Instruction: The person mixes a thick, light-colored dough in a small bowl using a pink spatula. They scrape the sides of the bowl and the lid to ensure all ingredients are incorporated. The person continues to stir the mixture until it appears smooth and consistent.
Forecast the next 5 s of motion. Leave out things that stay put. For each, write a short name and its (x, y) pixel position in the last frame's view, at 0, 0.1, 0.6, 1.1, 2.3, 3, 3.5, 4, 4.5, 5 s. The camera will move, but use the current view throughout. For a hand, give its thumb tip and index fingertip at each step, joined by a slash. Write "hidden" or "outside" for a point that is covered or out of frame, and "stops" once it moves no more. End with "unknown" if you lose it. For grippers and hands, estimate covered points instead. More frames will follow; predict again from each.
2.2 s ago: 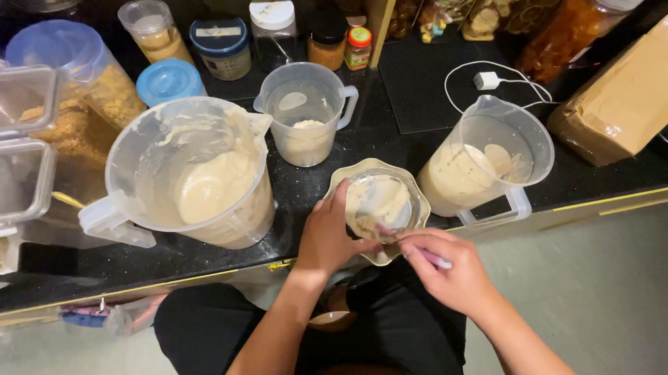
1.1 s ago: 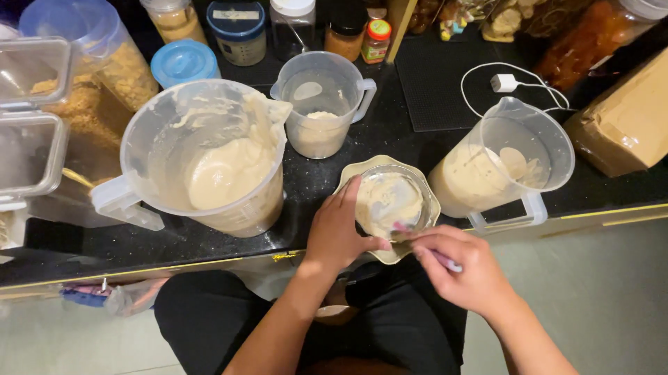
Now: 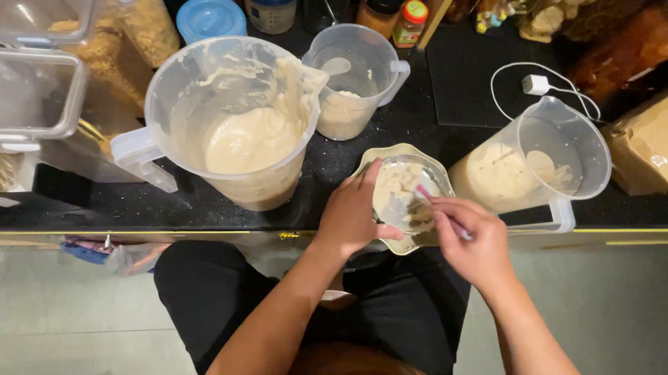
pink spatula: (435, 205) (445, 211) (434, 231) (429, 198) (435, 219) (436, 231) (444, 230) (410, 232) (438, 246) (450, 239)
left hand: (400, 240)/(374, 162) (399, 240)/(375, 161) (399, 239)/(374, 160) (400, 240)/(372, 163) (402, 245)/(375, 164) (400, 244)/(378, 165) (400, 247)/(378, 166) (387, 238)/(374, 168) (396, 246)/(380, 167) (393, 245)/(379, 167)
right hand: (435, 213)/(429, 214) (446, 214)/(440, 215) (429, 237)/(424, 239) (426, 205)/(420, 207) (462, 207)/(447, 213) (430, 249)/(420, 236) (447, 238)/(439, 237) (402, 247)/(394, 244) (437, 262)/(428, 252) (460, 236)/(452, 241)

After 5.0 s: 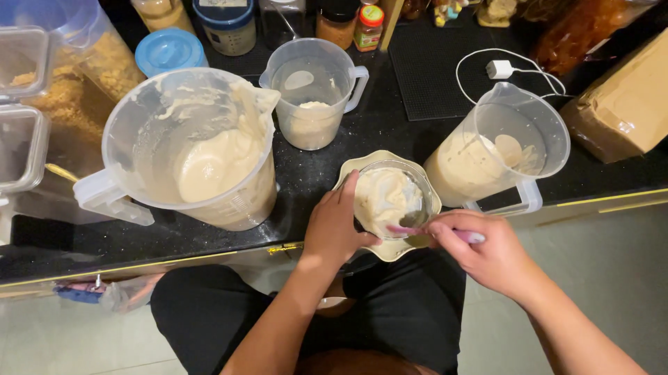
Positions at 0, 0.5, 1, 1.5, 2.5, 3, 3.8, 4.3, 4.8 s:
pink spatula: (426, 232) (434, 236) (420, 252) (405, 237) (435, 207) (432, 214) (424, 241) (429, 225) (422, 231)
right hand: (434, 228)/(429, 235) (433, 250)/(428, 241) (424, 267)/(412, 261) (406, 249)/(398, 241) (445, 202)/(440, 208) (445, 213)/(435, 214) (423, 254)/(418, 247) (446, 213)/(440, 223) (433, 223)/(429, 228)

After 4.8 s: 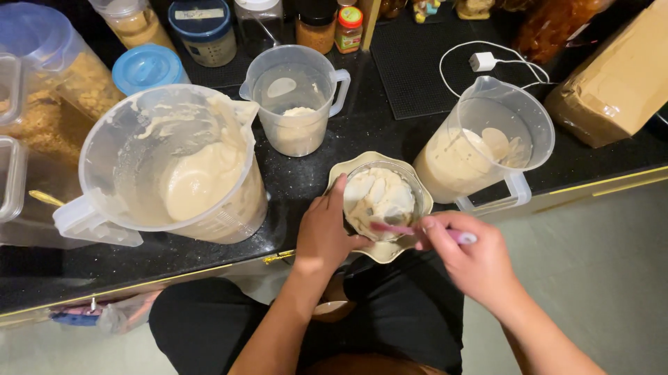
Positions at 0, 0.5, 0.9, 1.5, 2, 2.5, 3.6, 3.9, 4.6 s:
pink spatula: (413, 231) (405, 225) (385, 206) (412, 213) (419, 201) (398, 243) (381, 223) (397, 219) (411, 232)
right hand: (424, 223)/(420, 228) (407, 231)/(399, 230) (382, 218)/(377, 213) (413, 230)/(410, 225) (431, 192)/(428, 200) (396, 265)/(390, 260) (381, 244)/(376, 236) (395, 245)/(392, 240) (405, 232)/(410, 234)

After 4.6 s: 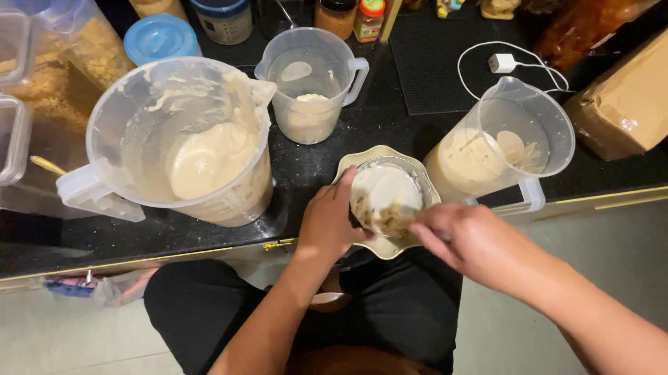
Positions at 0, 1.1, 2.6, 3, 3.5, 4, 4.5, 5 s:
pink spatula: (420, 229) (433, 202) (433, 244) (418, 218) (424, 207) (401, 198) (401, 198) (402, 215)
small clear bowl of dough: (387, 196) (389, 196) (391, 197) (391, 195) (388, 188) (398, 186) (393, 186) (391, 187)
left hand: (370, 238)/(350, 166) (374, 240)/(351, 166) (373, 245)/(351, 167) (372, 242)/(353, 166) (367, 234)/(353, 155) (397, 234)/(362, 154) (392, 233)/(360, 155) (386, 233)/(357, 157)
right hand: (413, 228)/(418, 232) (439, 217)/(436, 207) (442, 263)/(429, 254) (411, 248)/(412, 237) (416, 238)/(417, 224) (406, 226)/(395, 216) (402, 224)/(395, 210) (409, 249)/(398, 239)

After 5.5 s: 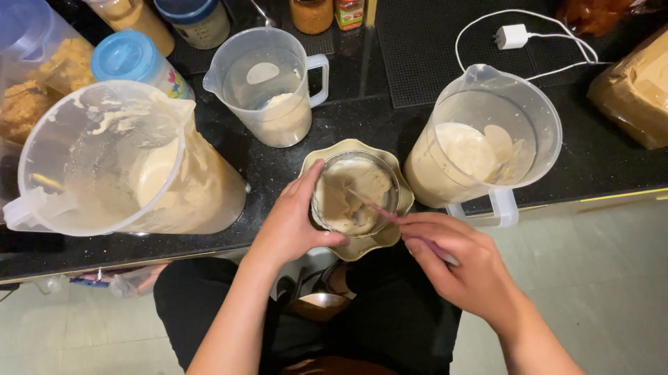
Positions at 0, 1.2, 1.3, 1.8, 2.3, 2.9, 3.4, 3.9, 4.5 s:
pink spatula: (397, 220) (358, 246) (379, 214) (342, 214) (389, 203) (372, 237) (384, 218) (368, 225) (367, 213)
right hand: (411, 241)/(397, 235) (360, 258)/(353, 252) (375, 229)/(371, 219) (344, 224)/(341, 221) (398, 211)/(391, 211) (378, 233)/(373, 237) (393, 214)/(387, 217) (361, 237)/(355, 235) (380, 207)/(374, 213)

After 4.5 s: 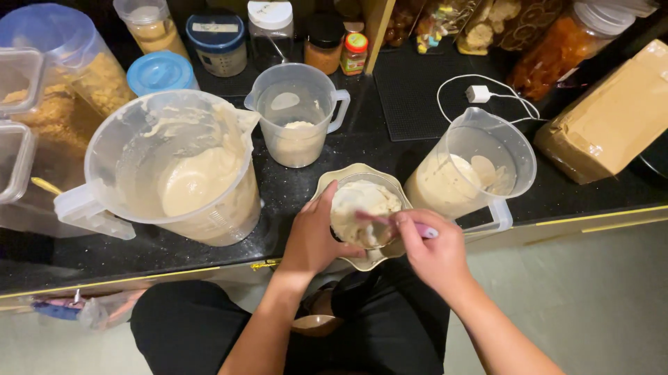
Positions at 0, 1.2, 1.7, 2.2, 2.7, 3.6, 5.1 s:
pink spatula: (388, 221) (373, 221) (403, 221) (377, 250) (389, 258) (389, 217) (399, 215)
right hand: (401, 215)/(394, 221) (376, 231)/(372, 228) (407, 223)/(400, 223) (378, 265)/(369, 257) (387, 280)/(383, 272) (390, 227)/(382, 226) (406, 223)/(399, 223)

